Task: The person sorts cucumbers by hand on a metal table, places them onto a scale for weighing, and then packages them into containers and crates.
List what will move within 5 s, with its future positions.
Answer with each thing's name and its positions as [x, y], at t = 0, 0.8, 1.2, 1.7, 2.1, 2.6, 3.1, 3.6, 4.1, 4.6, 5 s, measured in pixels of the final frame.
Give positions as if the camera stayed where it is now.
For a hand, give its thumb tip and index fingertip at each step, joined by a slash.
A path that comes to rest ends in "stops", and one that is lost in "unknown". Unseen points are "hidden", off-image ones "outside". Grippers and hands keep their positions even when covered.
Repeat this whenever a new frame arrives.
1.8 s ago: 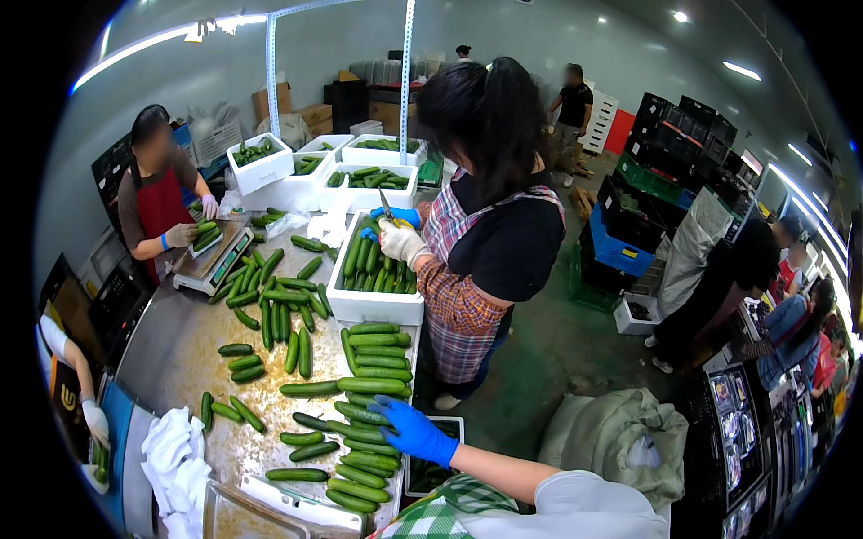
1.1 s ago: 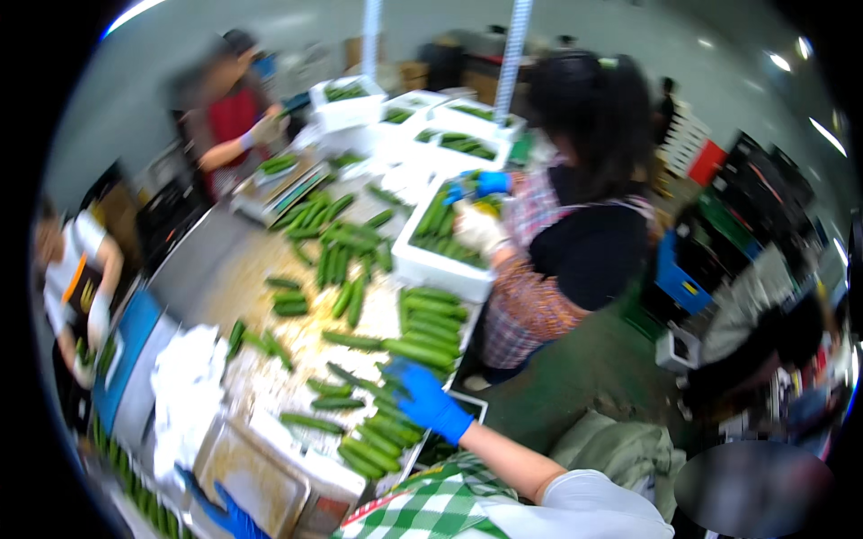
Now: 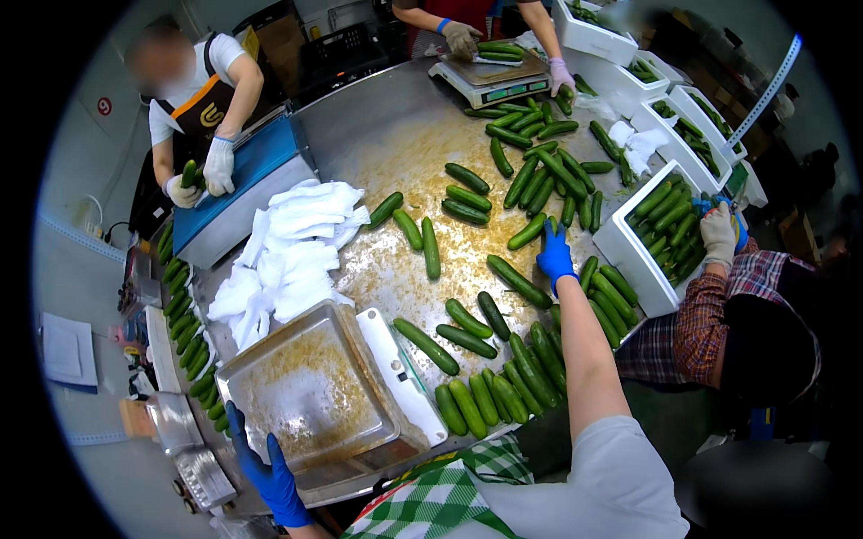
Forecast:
green cucumber: [550, 232] [489, 272] [425, 314] [285, 414] [295, 407] [296, 400] [297, 399] [297, 399] [298, 398] [302, 400] [300, 406]
left hand: [267, 437]/[232, 412] [284, 439]/[245, 412] [337, 429]/[330, 375] [268, 396]/[273, 371] [281, 391]/[289, 372] [277, 388]/[299, 378] [287, 390]/[295, 373] [292, 374]/[298, 361] [283, 385]/[295, 375] [288, 389]/[295, 375] [285, 387]/[295, 367]
right hand: [542, 255]/[546, 221] [552, 255]/[553, 225] [439, 349]/[425, 297] [475, 325]/[467, 287] [504, 246]/[504, 228] [463, 210]/[468, 191] [457, 214]/[464, 194] [457, 211]/[464, 192] [443, 207]/[449, 192] [446, 199]/[451, 202] [587, 274]/[579, 269]

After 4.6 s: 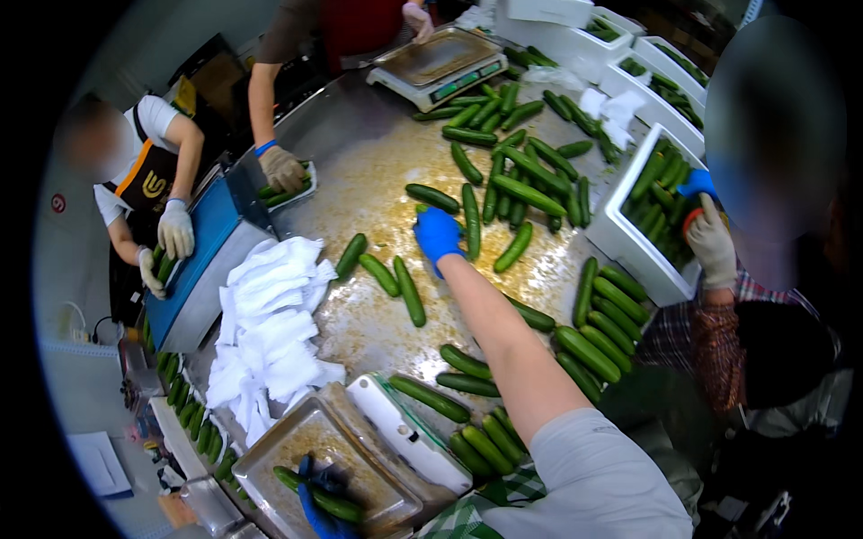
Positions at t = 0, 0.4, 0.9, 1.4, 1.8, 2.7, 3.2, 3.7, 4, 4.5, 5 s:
green cucumber: [318, 495] [315, 488] [318, 481] [321, 476] [321, 486] [321, 491] [317, 487] [317, 490] [319, 489] [300, 479] [304, 479]
green cucumber: [585, 291] [585, 291] [585, 291] [585, 291] [585, 291] [585, 291] [585, 291] [570, 287] [468, 261] [325, 481] [328, 480]
left hand: [303, 479]/[306, 459] [299, 475]/[303, 450] [303, 464]/[307, 441] [304, 459]/[307, 439] [305, 472]/[310, 450] [305, 479]/[312, 453] [302, 475]/[307, 452] [304, 481]/[308, 456] [305, 480]/[304, 457] [321, 490]/[281, 475] [326, 490]/[291, 472]
right hand: [415, 224]/[422, 225] [592, 297]/[581, 289] [591, 465]/[602, 453] [620, 367]/[626, 348] [554, 339]/[559, 317] [636, 267]/[662, 238] [549, 304]/[557, 267] [563, 255]/[563, 243] [485, 276]/[470, 241] [365, 482]/[351, 475] [494, 227]/[506, 193]

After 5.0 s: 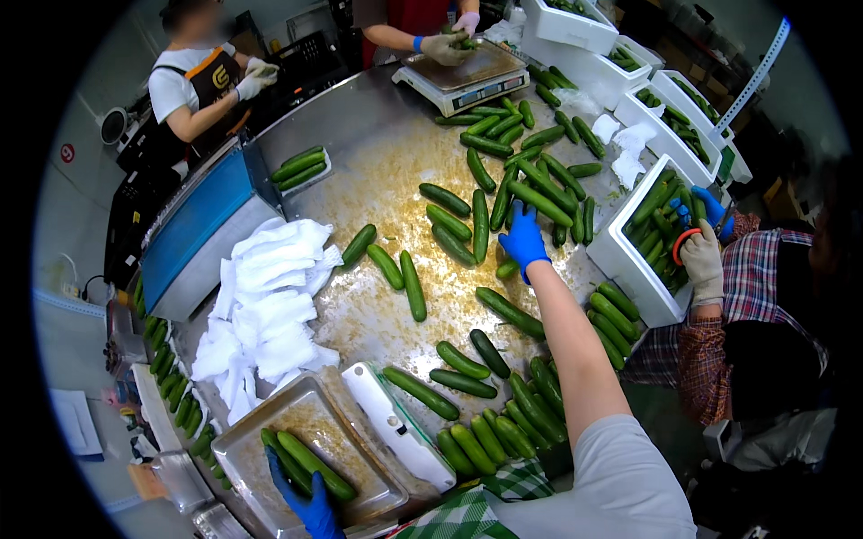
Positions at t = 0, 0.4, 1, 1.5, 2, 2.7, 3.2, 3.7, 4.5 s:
green cucumber: hidden hidden [327, 428] [315, 439] [314, 436] outside [477, 325] [462, 328] [462, 328]
thick green cucumber: hidden hidden [334, 395] [335, 445] stops
long green cucumber: [421, 392] [421, 392] [421, 392] [421, 392] [421, 392] [421, 392] [421, 392] [422, 375] [327, 461]
left hand: [310, 476]/[274, 455] [321, 483]/[275, 459] [322, 474]/[275, 453] [294, 501]/[249, 485] [275, 408]/[243, 380] [286, 538]/[256, 503] outside outside outside
right hand: [500, 234]/[515, 203] [511, 220]/[517, 193] [381, 452]/[336, 427] [431, 384]/[418, 345] [458, 408]/[451, 381] [471, 511]/[458, 481] [469, 346]/[474, 311] [421, 369]/[421, 350] [443, 473]/[432, 456]

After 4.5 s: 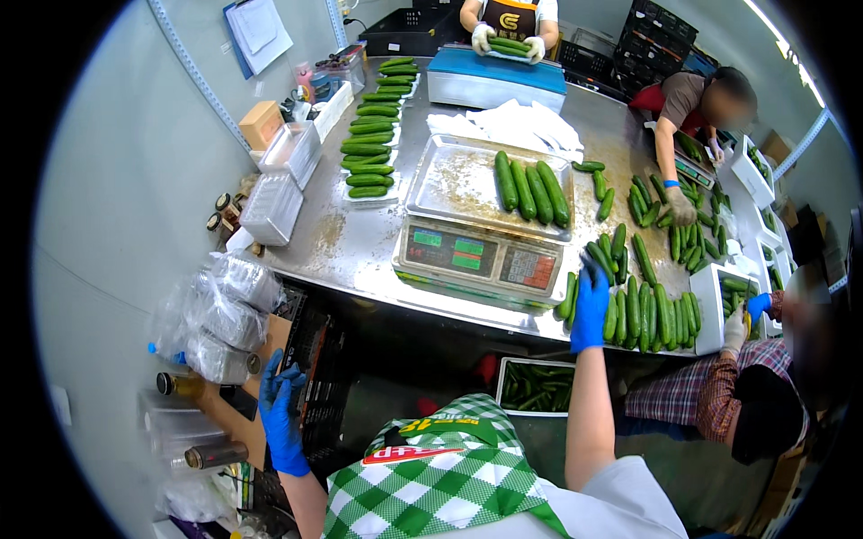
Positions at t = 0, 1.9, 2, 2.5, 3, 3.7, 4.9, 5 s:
white foam net sleeve: hidden hidden hidden [538, 168] [554, 160] [605, 213] [475, 249] [481, 249]
left hand: [288, 382]/[278, 356] [343, 280]/[349, 284] [344, 282]/[349, 286] [341, 290]/[344, 291] [334, 284]/[336, 289] [351, 278]/[358, 277] [468, 249]/[478, 233] [467, 250]/[476, 237]
right hand: [581, 271]/[581, 258] [727, 199]/[731, 191] [674, 161]/[679, 150] [535, 181]/[533, 163] [550, 172]/[544, 159] [608, 235]/[608, 229] [528, 266]/[517, 236] [532, 267]/[521, 238]

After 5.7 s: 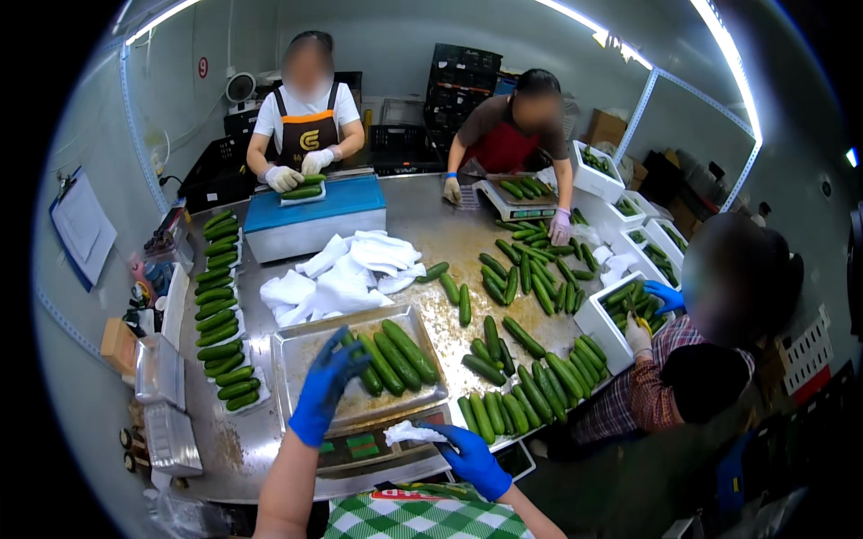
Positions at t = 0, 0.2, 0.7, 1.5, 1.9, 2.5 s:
white foam net sleeve: [413, 434] [404, 434] [365, 449] [528, 404] [479, 395] [466, 406]
left hand: [346, 359]/[345, 334] [380, 460]/[388, 399] [348, 447]/[348, 434] [165, 434]/[162, 433] [172, 442]/[170, 440] [168, 443]/[162, 439]
right hand: [437, 444]/[430, 425] [422, 451]/[418, 441] [375, 442]/[378, 434] [544, 404]/[531, 390] [498, 388]/[485, 380] [486, 397]/[474, 393]

